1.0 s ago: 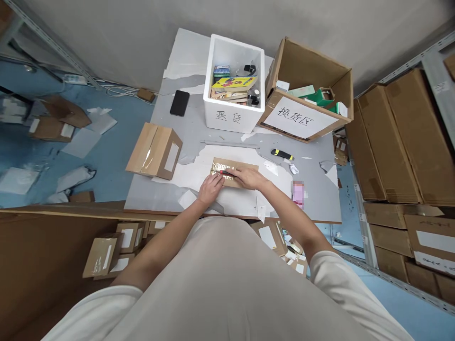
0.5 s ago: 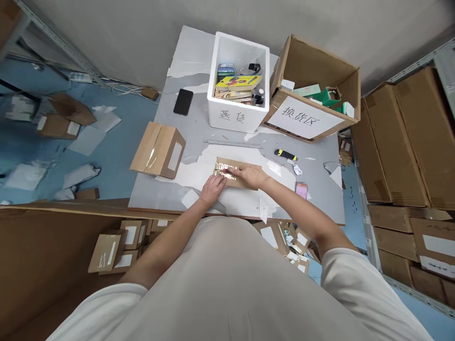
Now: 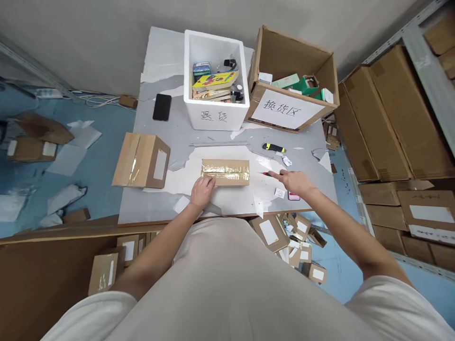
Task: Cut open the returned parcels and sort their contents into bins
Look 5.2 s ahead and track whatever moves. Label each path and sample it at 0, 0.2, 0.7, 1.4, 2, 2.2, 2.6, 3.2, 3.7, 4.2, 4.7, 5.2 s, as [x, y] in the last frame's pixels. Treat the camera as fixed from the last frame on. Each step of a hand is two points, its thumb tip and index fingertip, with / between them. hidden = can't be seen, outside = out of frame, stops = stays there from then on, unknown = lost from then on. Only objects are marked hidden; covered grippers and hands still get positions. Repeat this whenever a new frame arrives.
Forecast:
red and black utility knife: [272, 174] [273, 175] [269, 179] [265, 189] [263, 175] [257, 161] [259, 174] [262, 196] [262, 180] [260, 190] [260, 196] [261, 207]
left hand: [216, 187]/[217, 181] [221, 189]/[218, 175] [222, 191]/[220, 161] [221, 188]/[221, 160] [211, 175]/[213, 173] [216, 189]/[215, 188] [217, 189]/[210, 171] [218, 162]/[219, 160] [212, 183]/[218, 171] [223, 195]/[221, 166] stops
right hand: [282, 180]/[269, 172] [273, 184]/[271, 171] [262, 187]/[261, 176] [262, 202]/[257, 190] [254, 173]/[254, 173] [248, 160]/[249, 159] [250, 174]/[252, 173] [254, 193]/[256, 193] [256, 182]/[256, 177] [255, 196]/[257, 183] [259, 202]/[256, 189] [262, 210]/[258, 197]

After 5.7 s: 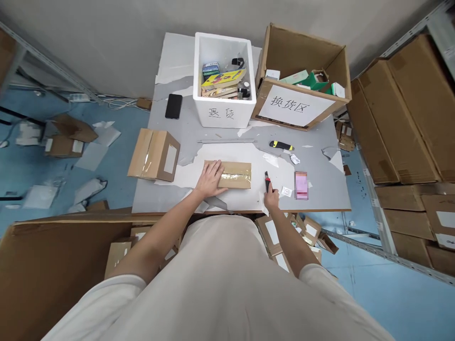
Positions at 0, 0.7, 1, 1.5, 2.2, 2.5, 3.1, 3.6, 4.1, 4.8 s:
small taped cardboard box: [228, 174] [218, 173] [218, 165] [216, 167] [218, 173] [215, 176] [201, 163] [209, 167] stops
red and black utility knife: [268, 184] [254, 194] stops
white foam wrapping sheet: hidden hidden [224, 171] [224, 171] [224, 171] [224, 171] [220, 173] [221, 173] [234, 167] [202, 140]
left hand: [228, 190]/[225, 168] [218, 189]/[221, 182] [219, 189]/[219, 177] [210, 184]/[209, 164] [223, 182]/[220, 181] [214, 189]/[204, 169] [222, 182]/[203, 166] [224, 181]/[203, 166] [226, 183]/[229, 168] [193, 155]/[198, 156]
right hand: [266, 193]/[269, 184] [237, 165]/[237, 160] [243, 151]/[245, 143] [236, 184]/[229, 182] [239, 176]/[239, 179] [252, 177]/[245, 172] [223, 178]/[239, 167] [225, 171]/[227, 170] [238, 165]/[236, 158] [238, 176]/[237, 169]

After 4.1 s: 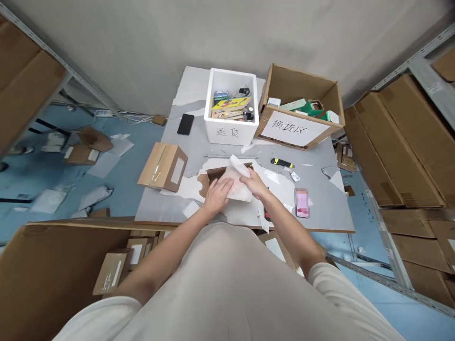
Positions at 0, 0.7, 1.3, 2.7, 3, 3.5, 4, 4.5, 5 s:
pink book: hidden [231, 185] [242, 175] [248, 183] [247, 184] [239, 189] [242, 179] [240, 177] [231, 114]
white foam wrapping sheet: [236, 180] [211, 154] [191, 190] [184, 189] stops
left hand: [228, 195]/[232, 181] [201, 167]/[204, 169] [198, 193]/[189, 180] [226, 195]/[227, 193] [225, 196]/[226, 195] [231, 200]/[235, 196] [223, 199]/[226, 196] [222, 195]/[226, 195] [204, 190]/[205, 188]
right hand: [240, 179]/[239, 172] [239, 188]/[238, 182] [247, 186]/[247, 178] [252, 157]/[246, 154] [257, 159]/[249, 152] [252, 164]/[250, 164] [252, 156]/[247, 158] [254, 156]/[249, 155] [248, 109]/[250, 109]

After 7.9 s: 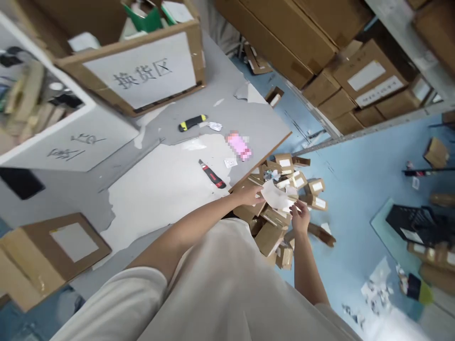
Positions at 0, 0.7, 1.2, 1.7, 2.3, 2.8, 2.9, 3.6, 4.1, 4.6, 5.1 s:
taped cardboard box with white label: [50, 258] [50, 258] [44, 255] [69, 241] [170, 204] [176, 199] [176, 198] [176, 195] [175, 196] [168, 197] [165, 192]
left hand: [264, 201]/[263, 188] [74, 337]/[98, 311] [11, 322]/[27, 279] outside/[41, 269] [116, 227]/[149, 212] [160, 231]/[158, 221] [159, 230]/[159, 221] [153, 234]/[153, 225] [164, 232]/[160, 222] [147, 227]/[137, 221] [138, 229]/[134, 217]
right hand: [288, 199]/[290, 196] [108, 210]/[104, 204] outside [16, 210]/[55, 216] [184, 182]/[178, 187] [196, 204]/[189, 188] [193, 203]/[188, 188] [197, 186]/[196, 182] [194, 202]/[194, 193] [180, 192]/[184, 185] [186, 182]/[183, 181]

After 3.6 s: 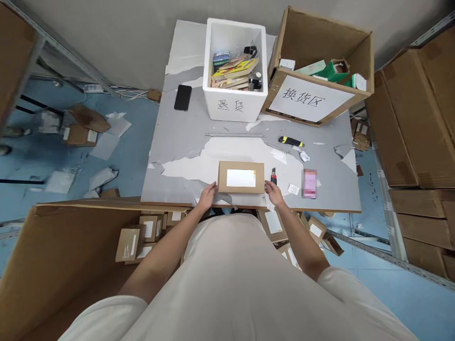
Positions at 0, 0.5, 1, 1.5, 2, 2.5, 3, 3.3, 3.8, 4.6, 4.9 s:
red and black utility knife: [274, 177] [274, 177] [274, 177] [274, 177] [274, 177] [274, 177] [274, 177] [274, 177] [274, 185] [262, 163] [232, 171]
left hand: [216, 189]/[217, 182] [223, 194]/[222, 185] [225, 182]/[219, 172] [216, 177]/[216, 168] [218, 175]/[219, 170] [219, 171]/[221, 172] [223, 190]/[221, 184] [223, 181]/[220, 174] [224, 178]/[220, 173] [233, 188]/[239, 181] [229, 187]/[239, 181]
right hand: [266, 185]/[263, 182] [257, 194]/[259, 188] [260, 180]/[261, 178] [266, 177]/[261, 174] [264, 178]/[262, 177] [264, 174]/[260, 177] [256, 192]/[258, 184] [263, 178]/[263, 181] [273, 178]/[273, 179] [267, 175]/[264, 160] [243, 176]/[232, 169]

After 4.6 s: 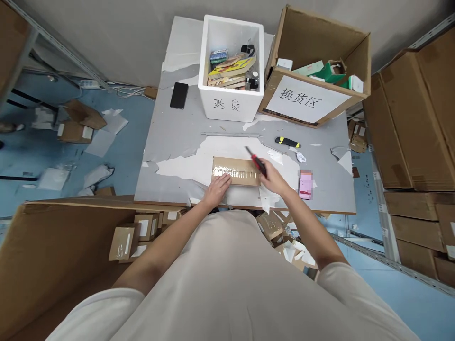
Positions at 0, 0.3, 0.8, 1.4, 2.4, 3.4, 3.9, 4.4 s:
red and black utility knife: [257, 163] [220, 171] [218, 168] [226, 171] [287, 180] stops
left hand: [227, 188]/[234, 181] [224, 187]/[233, 181] [223, 187]/[233, 181] [223, 187]/[232, 181] [232, 190]/[230, 161] stops
right hand: [262, 175]/[259, 161] [238, 176]/[226, 169] [238, 173]/[224, 169] [243, 174]/[228, 170] [279, 189]/[279, 176] [275, 189]/[276, 177] stops

